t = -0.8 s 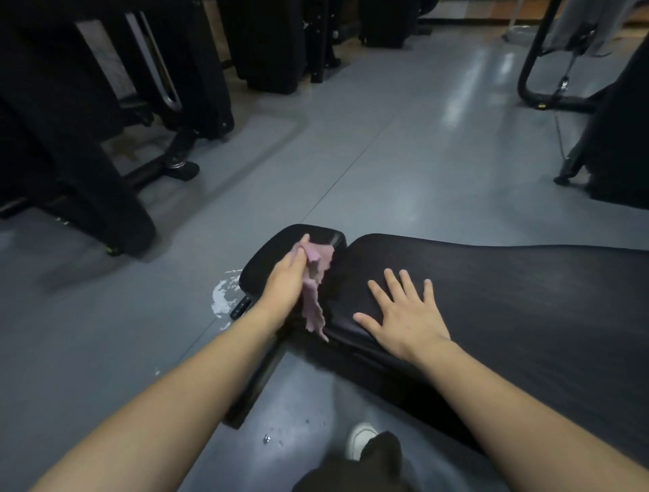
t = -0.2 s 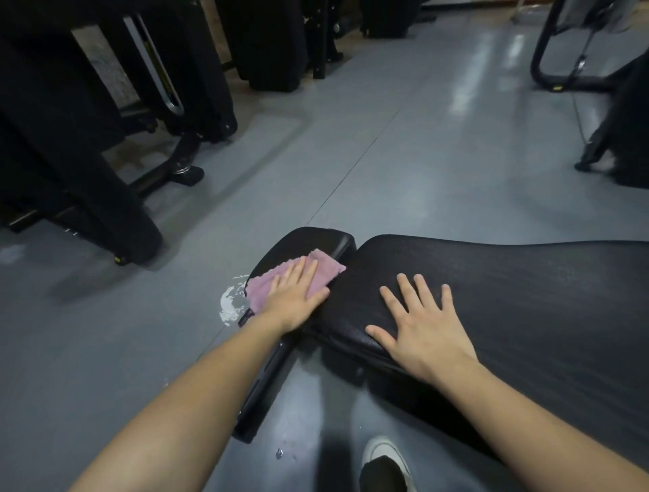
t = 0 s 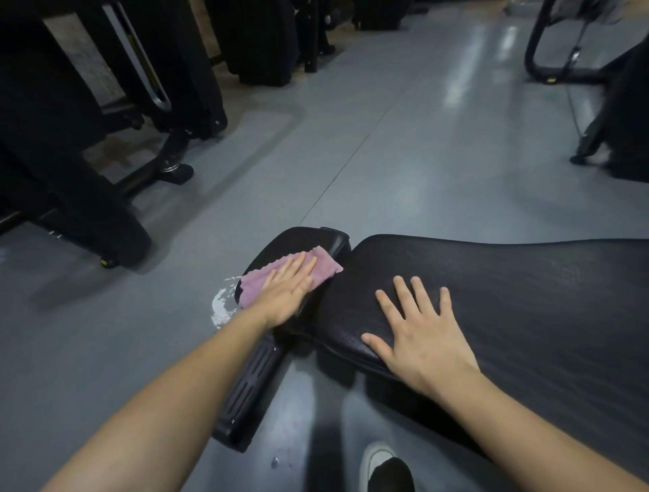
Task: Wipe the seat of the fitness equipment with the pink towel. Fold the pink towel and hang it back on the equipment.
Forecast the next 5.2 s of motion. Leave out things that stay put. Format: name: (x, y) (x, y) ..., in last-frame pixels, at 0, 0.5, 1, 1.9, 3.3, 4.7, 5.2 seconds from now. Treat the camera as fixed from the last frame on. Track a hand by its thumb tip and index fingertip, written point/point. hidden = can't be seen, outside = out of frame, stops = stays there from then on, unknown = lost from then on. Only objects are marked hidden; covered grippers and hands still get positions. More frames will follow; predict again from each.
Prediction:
pink and gray towel: (291, 274) (300, 255) (284, 288) (299, 230) (281, 272) outside hidden
left hand: (305, 275)/(311, 255) (327, 256)/(326, 236) (303, 302)/(298, 272) (336, 218)/(332, 227) (315, 266)/(316, 249) outside unknown
right hand: (367, 333)/(382, 289) (366, 334)/(383, 292) (368, 332)/(382, 285) (369, 337)/(389, 301) (366, 333)/(381, 287) outside unknown

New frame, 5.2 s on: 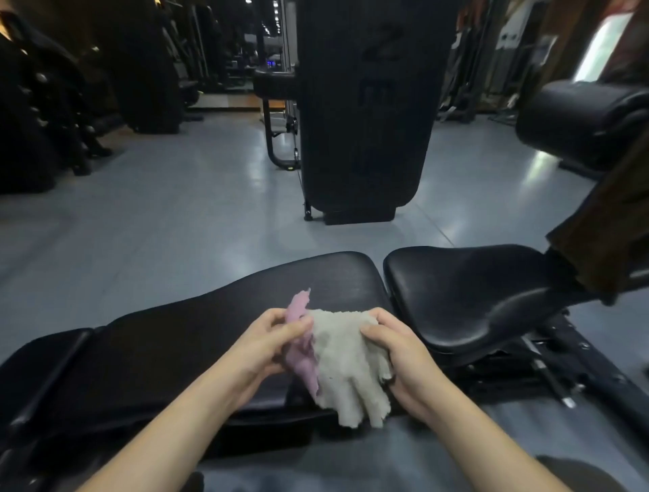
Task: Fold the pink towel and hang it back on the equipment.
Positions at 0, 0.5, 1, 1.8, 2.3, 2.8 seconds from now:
pink and gray towel: (340, 357) (345, 355) (317, 367) (332, 350) (310, 385) (358, 365)
left hand: (313, 323)/(307, 324) (304, 336)/(296, 314) (269, 354)/(285, 325) (330, 373)/(333, 333) (305, 341)/(315, 328) (337, 356)/(334, 337)
right hand: (361, 330)/(362, 336) (374, 329)/(374, 333) (362, 337)/(357, 343) (351, 360)/(328, 326) (332, 344)/(344, 354) (361, 334)/(359, 324)

